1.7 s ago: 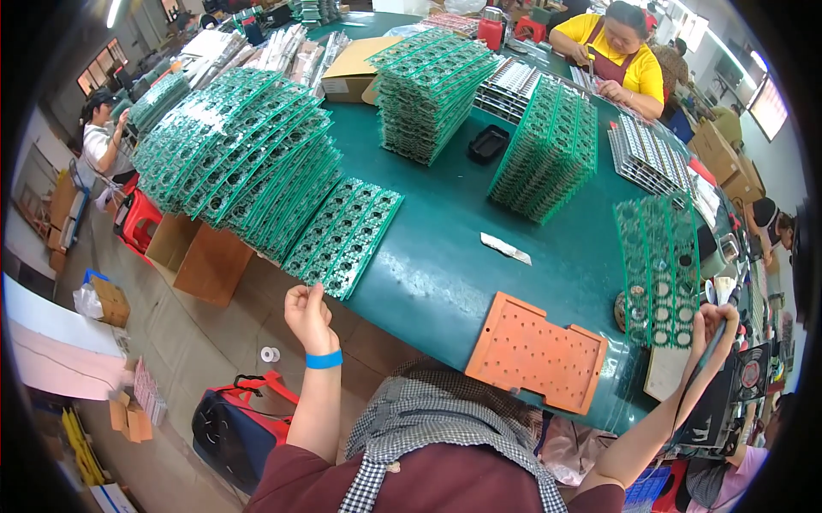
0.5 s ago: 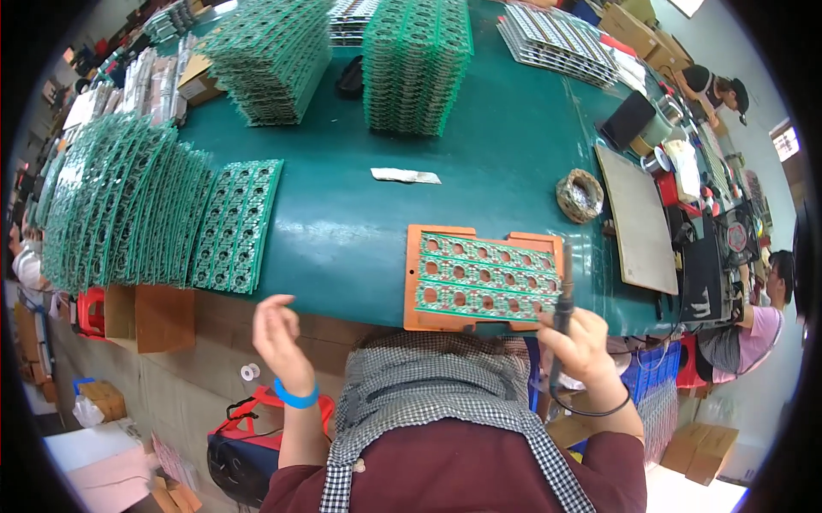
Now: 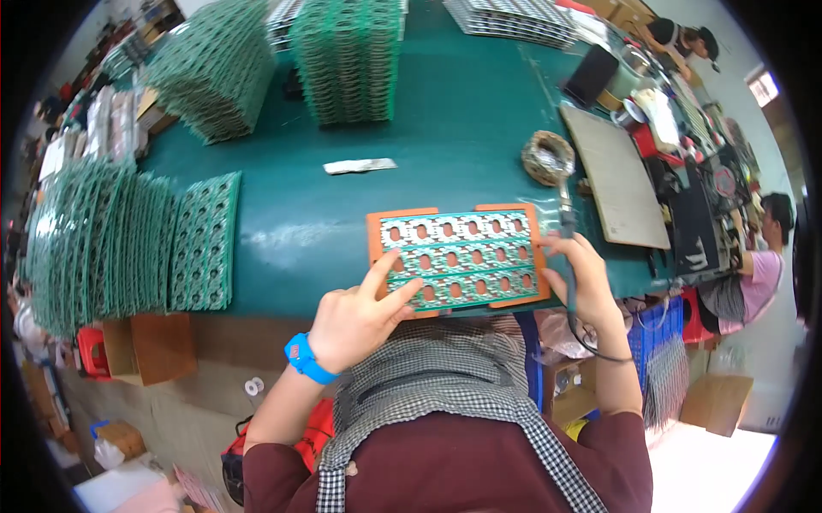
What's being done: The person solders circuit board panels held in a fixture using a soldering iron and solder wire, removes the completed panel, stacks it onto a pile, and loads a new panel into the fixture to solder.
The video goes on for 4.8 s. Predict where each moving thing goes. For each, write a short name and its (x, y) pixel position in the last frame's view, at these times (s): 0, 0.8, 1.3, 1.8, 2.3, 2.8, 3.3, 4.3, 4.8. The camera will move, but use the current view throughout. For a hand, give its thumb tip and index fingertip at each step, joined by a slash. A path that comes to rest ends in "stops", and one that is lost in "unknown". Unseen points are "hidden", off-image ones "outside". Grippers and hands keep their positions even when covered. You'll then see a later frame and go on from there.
soldering iron: (566, 231) (527, 216) (537, 231) (543, 220) (544, 224) (544, 230) (659, 246) (588, 224) (550, 215)
flat beige board: (616, 177) (616, 177) (616, 177) (616, 177) (616, 177) (616, 177) (616, 177) (451, 251) (434, 257)
left hand: (399, 309)/(412, 286) (397, 302)/(410, 279) (398, 296)/(407, 271) (198, 303)/(209, 309) (190, 301)/(204, 306) (187, 305)/(200, 308) (180, 310)/(189, 316) (305, 265)/(321, 253) (330, 267)/(326, 251)
right hand: (547, 269)/(550, 249) (526, 250)/(522, 231) (537, 259)/(529, 246) (536, 249)/(532, 237) (535, 249)/(531, 237) (533, 251)/(529, 239) (626, 241)/(636, 243) (588, 244)/(600, 242) (530, 237)/(535, 228)

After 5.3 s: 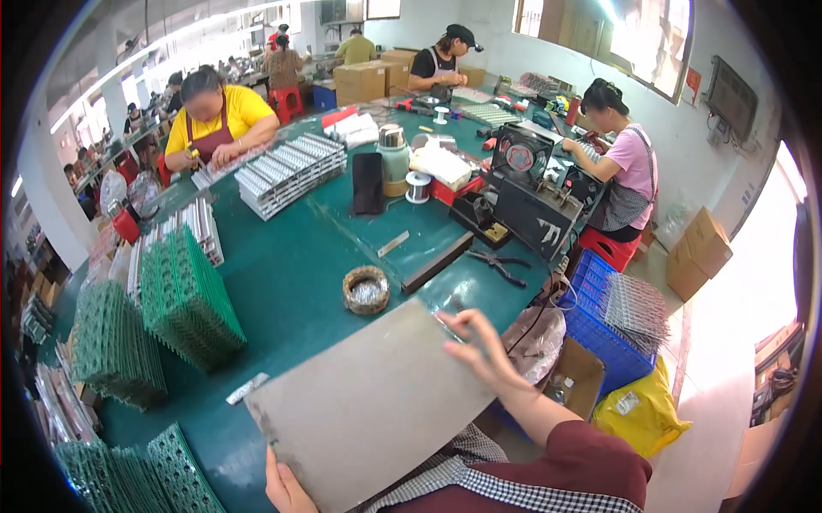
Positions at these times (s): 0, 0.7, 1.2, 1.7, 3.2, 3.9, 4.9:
soldering iron: (450, 326) (514, 281) (481, 314) (450, 352) (455, 374) (472, 389) (472, 401)
flat beige board: (370, 405) (442, 252) (434, 254) stops
thin solder wire: hidden hidden hidden hidden (394, 380) (407, 394) (406, 406)
left hand: (283, 463)/(274, 441) (262, 480)/(268, 471) (86, 396)/(80, 389) (367, 382)/(363, 375) (391, 404)/(388, 382) (403, 415)/(401, 399) (401, 419)/(398, 412)
right hand: (449, 346)/(455, 331) (504, 272)/(517, 263) (484, 341)/(472, 317) (443, 358)/(438, 347) (447, 373)/(438, 368) (467, 384)/(458, 384) (465, 396)/(460, 397)

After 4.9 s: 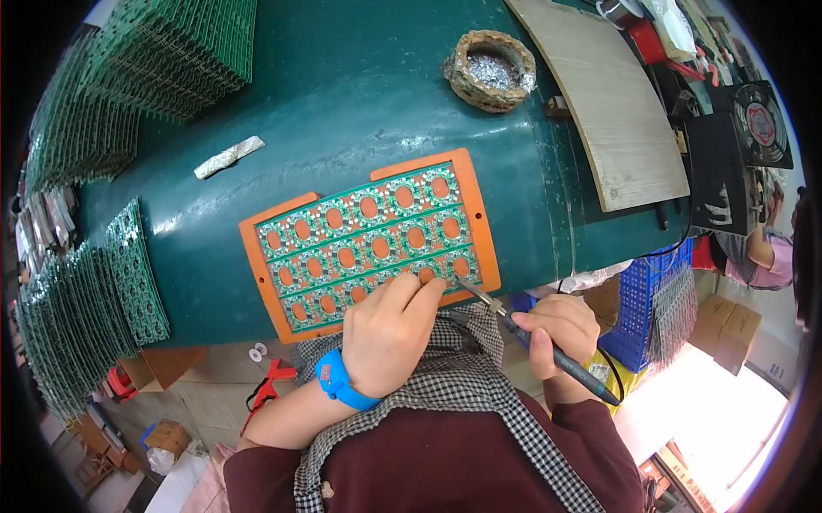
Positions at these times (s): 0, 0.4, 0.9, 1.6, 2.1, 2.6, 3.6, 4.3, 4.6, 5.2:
soldering iron: (534, 340) (535, 308) (537, 286) (512, 265) (505, 265) (514, 303) (516, 339) (509, 336) (499, 317) (502, 309)
thin solder wire: (450, 280) (440, 244) (430, 222) (412, 197) (413, 197) (418, 233) (434, 273) (407, 273) (410, 252) (410, 251)
left hand: (432, 293)/(435, 284) (418, 259)/(423, 250) (410, 240)/(418, 229) (393, 219)/(401, 202) (396, 219)/(406, 200) (401, 254)/(408, 240) (415, 289)/(421, 277) (393, 286)/(395, 275) (393, 267)/(394, 255) (389, 269)/(393, 255)
right hand: (532, 330)/(523, 319) (530, 296)/(524, 283) (530, 272)/(524, 262) (506, 250)/(501, 235) (492, 251)/(489, 236) (511, 286)/(505, 277) (518, 328)/(509, 318) (505, 324)/(498, 313) (488, 302)/(483, 288) (501, 297)/(495, 289)

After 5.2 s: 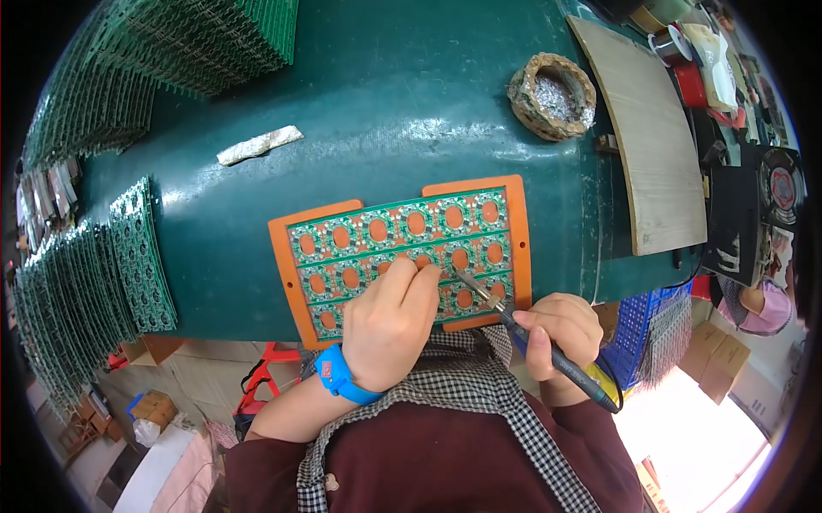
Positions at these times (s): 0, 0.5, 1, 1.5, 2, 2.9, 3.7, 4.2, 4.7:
soldering iron: (532, 337) (528, 304) (511, 303) (524, 311) (514, 338) (496, 376) (494, 347) (500, 316) (499, 311)
thin solder wire: (447, 268) (436, 227) (426, 220) (428, 247) (430, 261) (418, 306) (408, 272) (398, 237) (390, 224)
left hand: (423, 283)/(431, 271) (417, 250)/(423, 235) (404, 239)/(411, 225) (404, 265)/(412, 253) (407, 280)/(416, 267) (400, 320)/(406, 311) (392, 286)/(392, 278) (382, 255)/(384, 244) (377, 248)/(377, 231)
right hand: (532, 326)/(526, 316) (521, 288)/(520, 275) (505, 286)/(500, 273) (521, 292)/(518, 280) (508, 323)/(502, 315) (495, 368)/(489, 357) (488, 336)/(485, 325) (496, 303)/(494, 292) (490, 296)/(486, 283)

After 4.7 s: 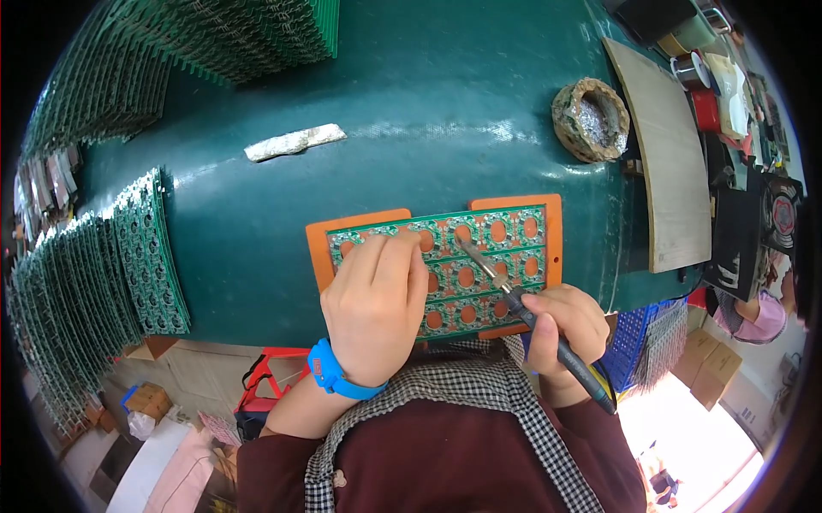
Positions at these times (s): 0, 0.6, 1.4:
soldering iron: (534, 322) (518, 354) (522, 353)
thin solder wire: (430, 233) (432, 274) (428, 275)
left hand: (415, 257)/(419, 240) (415, 287)/(417, 276) (405, 295)/(411, 284)
right hand: (526, 307)/(524, 296) (519, 339)/(515, 329) (516, 335)/(513, 324)

